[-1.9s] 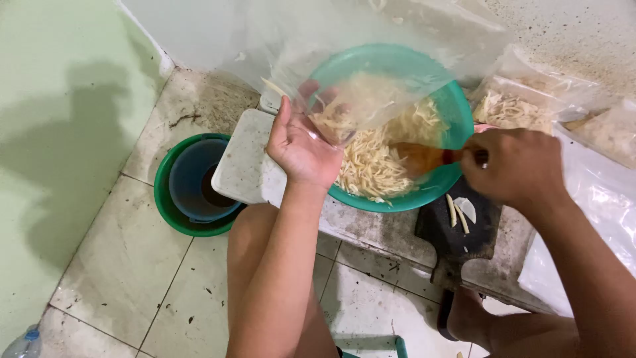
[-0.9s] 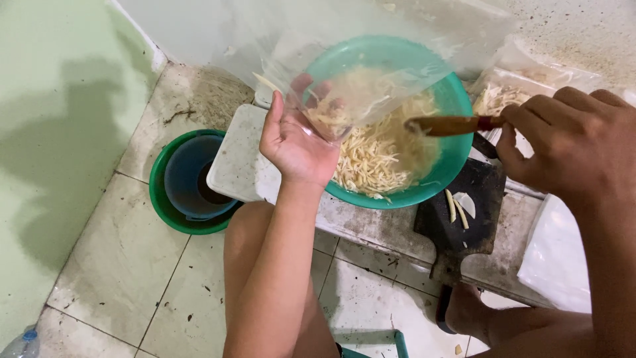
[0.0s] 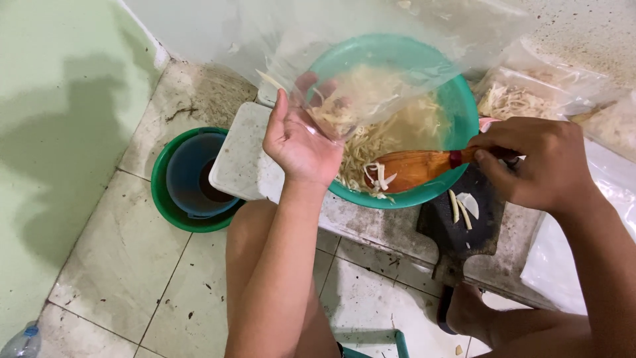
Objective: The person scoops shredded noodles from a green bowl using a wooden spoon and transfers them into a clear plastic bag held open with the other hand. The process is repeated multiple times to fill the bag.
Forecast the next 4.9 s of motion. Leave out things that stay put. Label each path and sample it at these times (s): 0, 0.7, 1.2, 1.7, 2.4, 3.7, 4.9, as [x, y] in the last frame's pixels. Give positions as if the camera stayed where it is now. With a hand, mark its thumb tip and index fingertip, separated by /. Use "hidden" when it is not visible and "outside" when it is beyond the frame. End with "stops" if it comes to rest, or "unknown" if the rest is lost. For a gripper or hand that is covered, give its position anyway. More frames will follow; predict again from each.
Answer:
wooden spoon with red band: [444, 161] [450, 149] [433, 163] [455, 149] [453, 150] [441, 156] [441, 155]
right hand: [483, 157]/[472, 142] [486, 141]/[477, 136] [457, 157]/[463, 158] [491, 141]/[486, 132] [482, 156]/[510, 134] [476, 130]/[473, 134] [474, 134]/[475, 134]

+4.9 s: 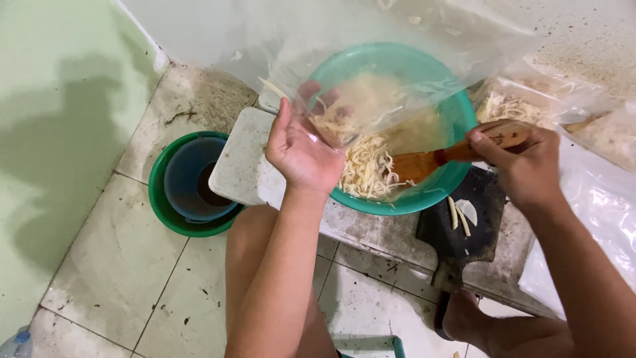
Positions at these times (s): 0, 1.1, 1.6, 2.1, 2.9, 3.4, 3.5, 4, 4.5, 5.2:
wooden spoon with red band: [441, 157] [434, 160] [444, 153] [477, 146] [439, 166] [432, 165] [430, 170] [432, 172] [460, 170] [438, 167]
scoop of shredded noodles: hidden hidden hidden hidden hidden hidden hidden hidden [396, 170] [383, 184]
right hand: [475, 137]/[475, 137] [475, 140]/[471, 142] [492, 142]/[480, 143] [525, 129]/[528, 123] [479, 150]/[473, 150] [468, 157]/[464, 156] [455, 173]/[461, 165] [464, 165]/[459, 173] [490, 161]/[485, 166] [466, 161]/[459, 160]

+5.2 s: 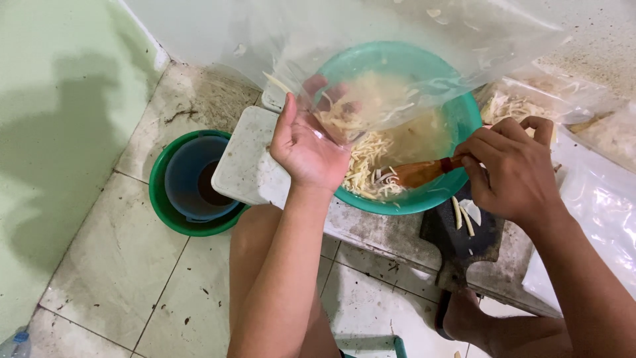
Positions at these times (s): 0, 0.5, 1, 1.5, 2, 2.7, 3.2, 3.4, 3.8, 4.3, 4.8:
wooden spoon with red band: [441, 166] [443, 166] [445, 165] [445, 167] [477, 173] [507, 151] [509, 154] [519, 152] [557, 135] [492, 150] [448, 163]
clear plastic bag: [399, 56] [397, 55] [399, 54] [400, 53] [399, 56] [360, 87] [344, 118] [342, 115] [350, 113] [344, 74] [345, 64]
scoop of shredded noodles: [386, 183] [386, 183] [388, 181] [386, 183] [417, 159] [465, 103] [445, 130] [447, 133] [477, 112] [424, 145] [384, 166]
left hand: [287, 100]/[318, 79] [286, 99]/[315, 77] [286, 99]/[316, 77] [288, 98]/[316, 78] [296, 97]/[324, 78] [276, 128]/[297, 112] [293, 146]/[299, 140] [291, 143]/[296, 139] [299, 138]/[303, 135] [289, 118]/[292, 112] [285, 108]/[291, 107]
right hand: [470, 161]/[462, 159] [473, 160]/[466, 163] [476, 155]/[473, 157] [474, 152]/[471, 156] [509, 180]/[503, 183] [538, 195]/[528, 170] [567, 176]/[559, 163] [581, 169]/[578, 158] [630, 161]/[635, 148] [550, 154]/[553, 145] [500, 158]/[501, 149]

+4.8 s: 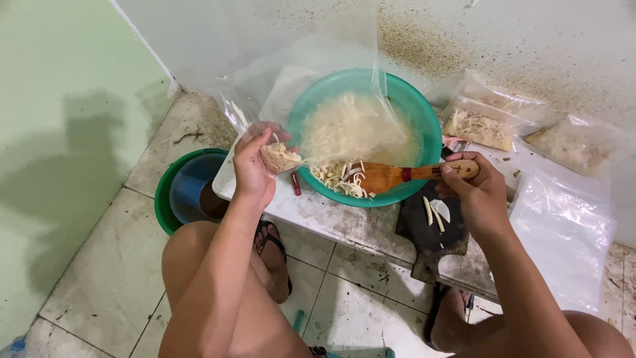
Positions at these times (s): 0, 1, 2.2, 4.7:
wooden spoon with red band: [406, 174] [481, 154] [462, 141] [526, 142]
clear plastic bag: [313, 92] [324, 111] [421, 105] [436, 102]
scoop of shredded noodles: [353, 177] [420, 139] [373, 147] [437, 137]
left hand: [264, 125]/[270, 125] [278, 139]/[283, 136] [348, 148]/[356, 128] [365, 147]/[369, 124]
right hand: [447, 167]/[449, 161] [531, 165]/[531, 160] [520, 138]/[536, 115] outside/[632, 128]

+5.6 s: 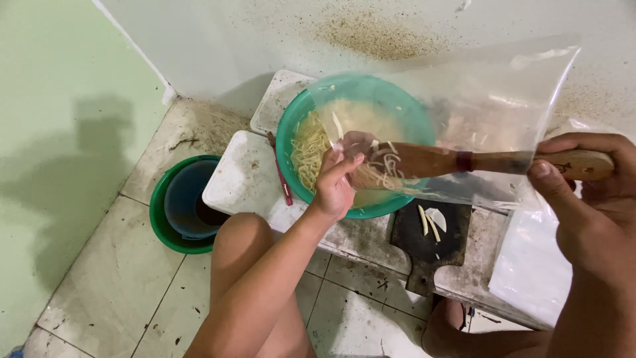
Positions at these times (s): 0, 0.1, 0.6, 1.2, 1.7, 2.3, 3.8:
wooden spoon with red band: [473, 162] [489, 151] [476, 156] [468, 145] [458, 148] [462, 143] [465, 146]
clear plastic bag: [442, 127] [452, 129] [464, 141] [464, 152] [461, 149] [463, 150] [462, 154]
scoop of shredded noodles: [388, 161] [394, 145] [387, 155] [383, 128] [375, 138] [379, 132] [380, 138]
left hand: [359, 161]/[373, 143] [358, 157]/[374, 143] [358, 153]/[375, 140] [344, 140]/[390, 159] [349, 138]/[369, 110] [352, 138]/[379, 124] [349, 140]/[363, 168]
right hand: [539, 168]/[558, 148] [566, 158]/[579, 145] [543, 164]/[556, 149] [525, 163]/[544, 140] [516, 159]/[529, 148] [524, 158]/[531, 152] [532, 157]/[535, 154]

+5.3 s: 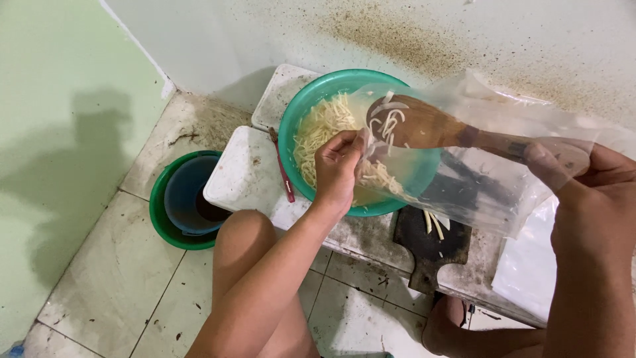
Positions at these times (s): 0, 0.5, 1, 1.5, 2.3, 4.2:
wooden spoon with red band: [474, 138] [477, 149] [472, 159] [482, 154] [501, 150] hidden
clear plastic bag: [467, 157] [467, 156] [469, 157] [476, 162] [487, 142] [452, 111]
scoop of shredded noodles: [387, 121] [385, 145] [384, 155] [392, 152] [403, 151] [386, 161]
left hand: [365, 140]/[368, 140] [355, 131]/[367, 128] [360, 130]/[382, 125] [361, 131]/[391, 141] [383, 155]/[408, 154] [355, 122]/[381, 125]
right hand: [541, 152]/[548, 147] [549, 153]/[553, 154] [537, 168]/[539, 161] [546, 164]/[550, 159] [576, 164]/[582, 146] unknown

